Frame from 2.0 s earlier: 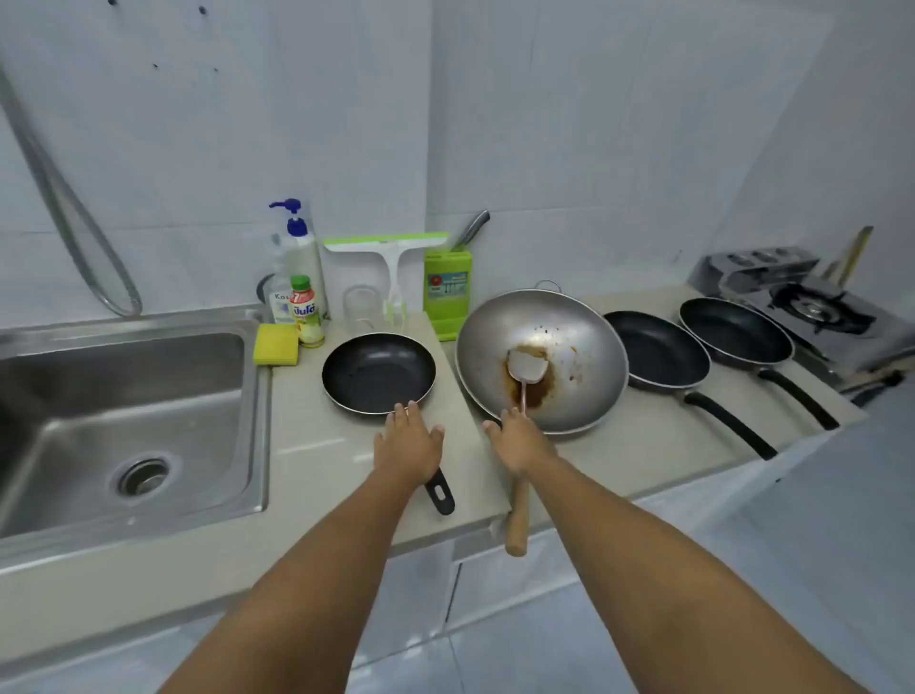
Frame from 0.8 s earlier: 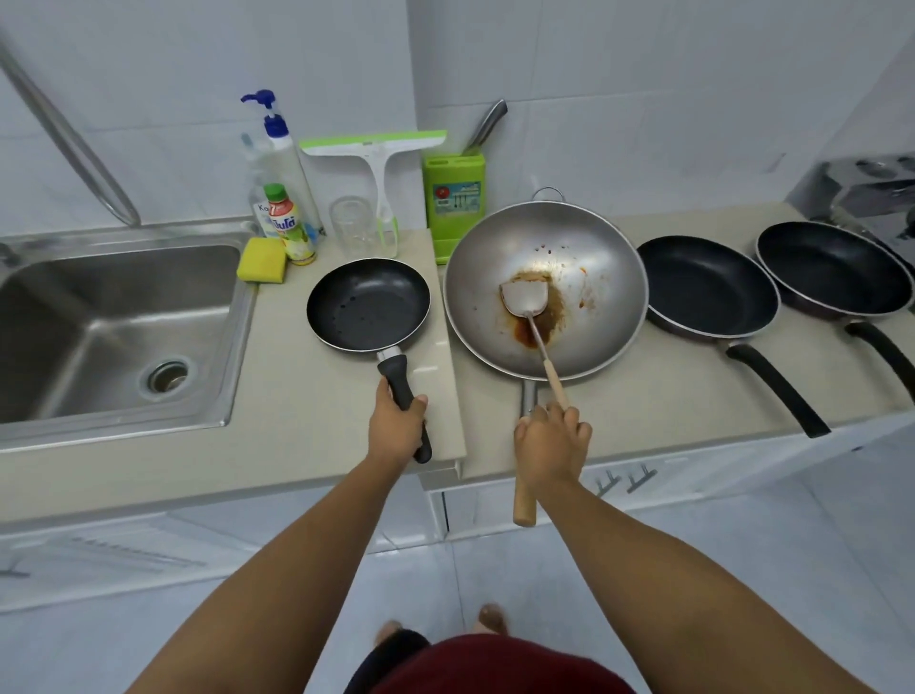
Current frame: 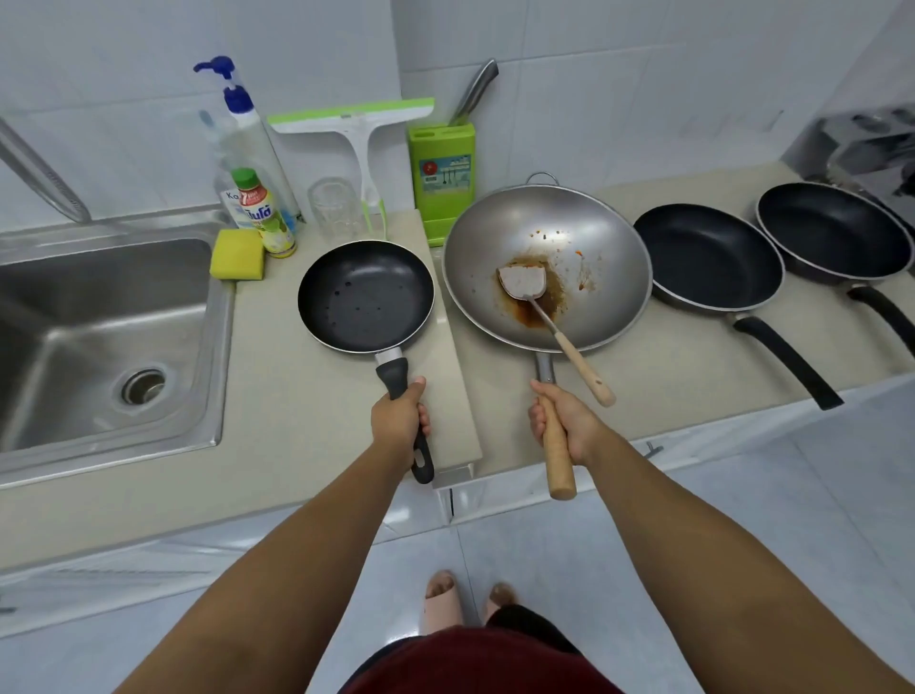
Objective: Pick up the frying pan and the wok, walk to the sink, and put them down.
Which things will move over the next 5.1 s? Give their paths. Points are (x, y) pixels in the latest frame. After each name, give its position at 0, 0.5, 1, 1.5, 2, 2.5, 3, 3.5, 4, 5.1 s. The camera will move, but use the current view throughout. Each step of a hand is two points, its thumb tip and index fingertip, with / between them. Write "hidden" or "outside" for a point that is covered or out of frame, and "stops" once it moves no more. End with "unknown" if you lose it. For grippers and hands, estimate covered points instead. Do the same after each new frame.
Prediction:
small black frying pan: (366, 296) (350, 272) (288, 308) outside outside hidden hidden hidden hidden outside
steel wok with wooden handle: (548, 268) (565, 265) (563, 198) (328, 247) outside outside outside outside outside outside
metal spatula with wooden handle: (555, 329) (571, 328) (595, 302) (412, 371) outside outside outside outside outside outside
left hand: (423, 379)/(417, 405) (410, 373)/(405, 399) (405, 417)/(408, 449) (224, 653)/(241, 692) outside outside outside outside outside outside
right hand: (526, 385)/(536, 400) (524, 391)/(537, 399) (546, 419)/(557, 432) (409, 533)/(432, 547) outside outside outside outside outside outside

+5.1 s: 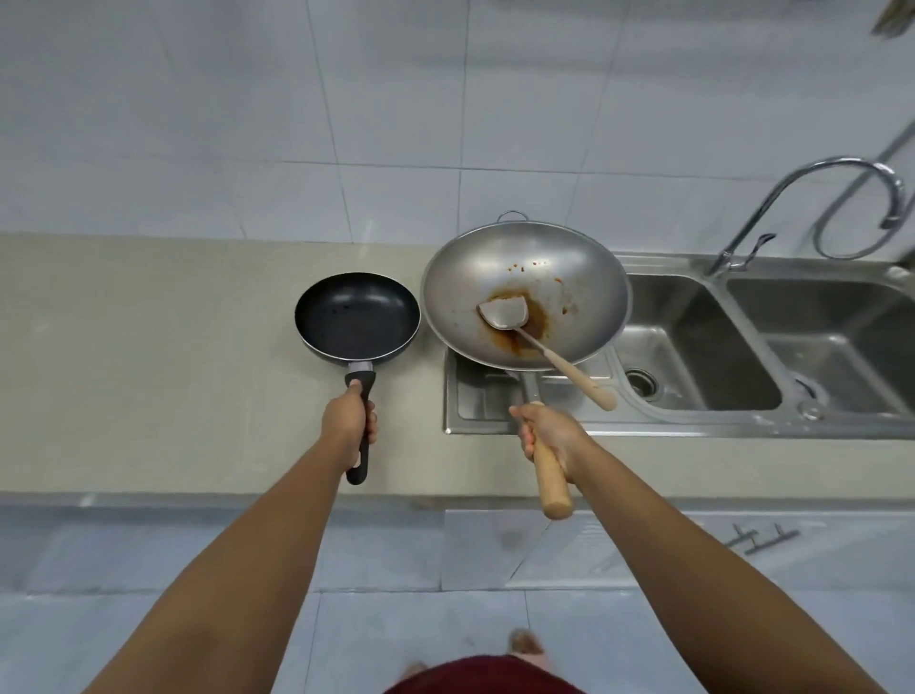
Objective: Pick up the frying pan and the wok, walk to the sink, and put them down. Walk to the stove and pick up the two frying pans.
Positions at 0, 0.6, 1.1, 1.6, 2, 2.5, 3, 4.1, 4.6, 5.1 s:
left hand: (357, 386)/(371, 411) (363, 378)/(376, 402) (377, 391)/(378, 417) (377, 420)/(364, 415) (425, 381)/(403, 346) (651, 392)/(637, 356) outside outside outside outside
right hand: (512, 413)/(514, 422) (503, 405)/(504, 416) (509, 413)/(510, 426) (521, 436)/(536, 404) (539, 383)/(564, 356) (767, 431)/(792, 421) outside outside outside outside

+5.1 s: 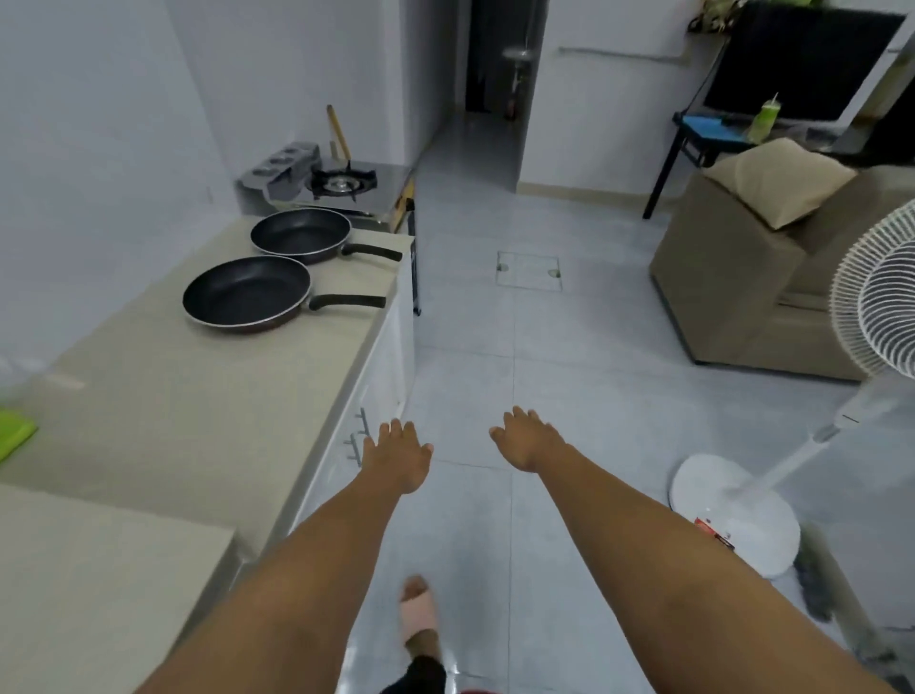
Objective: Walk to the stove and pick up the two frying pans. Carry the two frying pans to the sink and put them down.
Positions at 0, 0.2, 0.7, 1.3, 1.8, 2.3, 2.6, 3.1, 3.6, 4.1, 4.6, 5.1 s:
large black frying pan: (247, 292) (247, 292) (247, 292) (247, 292) (250, 294) (264, 298) (276, 297) (307, 322) (466, 413) (641, 587) outside outside
large black frying pan: (302, 233) (302, 233) (302, 233) (302, 233) (303, 237) (305, 236) (305, 230) (260, 241) (287, 336) (381, 539) outside outside
left hand: (425, 440)/(405, 420) (418, 372)/(399, 361) (391, 284)/(367, 278) (357, 281)/(326, 290) (334, 286)/(343, 290) (336, 284)/(358, 288) (347, 274)/(370, 278) (389, 282)/(409, 284) (485, 350)/(491, 344) (609, 481)/(600, 464) (671, 687)/(645, 642) outside
right hand: (496, 427)/(510, 414) (481, 366)/(493, 359) (445, 269)/(457, 269) (387, 234)/(390, 238) (355, 248)/(367, 260) (351, 242)/(368, 244) (354, 229)/(375, 229) (346, 229)/(367, 234) (384, 293)/(400, 292) (453, 440)/(461, 423) (440, 648)/(448, 600) outside

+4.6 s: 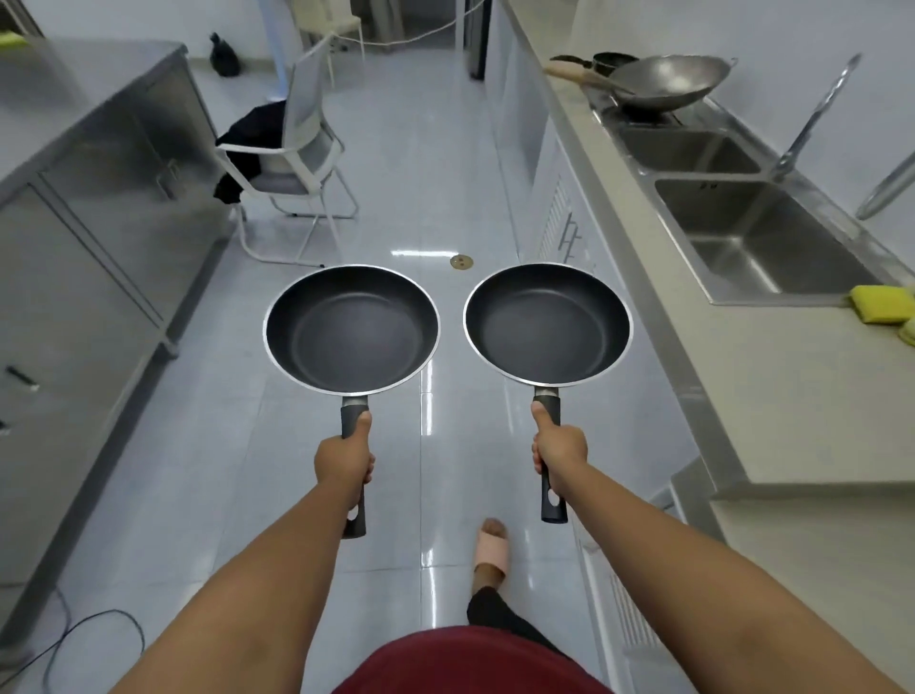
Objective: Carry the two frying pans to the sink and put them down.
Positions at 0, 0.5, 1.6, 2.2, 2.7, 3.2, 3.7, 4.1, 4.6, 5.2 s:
large black frying pan: (352, 329) (367, 207) (392, 58) (431, 4) outside outside (571, 13) (579, 19) (582, 27) (584, 30)
large black frying pan: (548, 323) (532, 209) (480, 63) (508, 0) outside (599, 16) (604, 35) (602, 40) (598, 45) (602, 47)
left hand: (365, 413)/(370, 449) (393, 265)/(401, 291) (397, 93)/(397, 111) (429, 33)/(427, 49) outside/(471, 11) outside/(517, 8) (540, 8)/(530, 16) (546, 14)/(534, 20) (548, 19)/(536, 24) (550, 20)/(540, 29)
right hand: (535, 404)/(537, 440) (529, 263)/(533, 287) (469, 96)/(468, 110) (494, 30)/(492, 41) (530, 10)/(524, 21) (563, 21)/(553, 28) (562, 29)/(549, 32) (560, 30)/(547, 32) (559, 34)/(544, 35) (561, 34)/(550, 40)

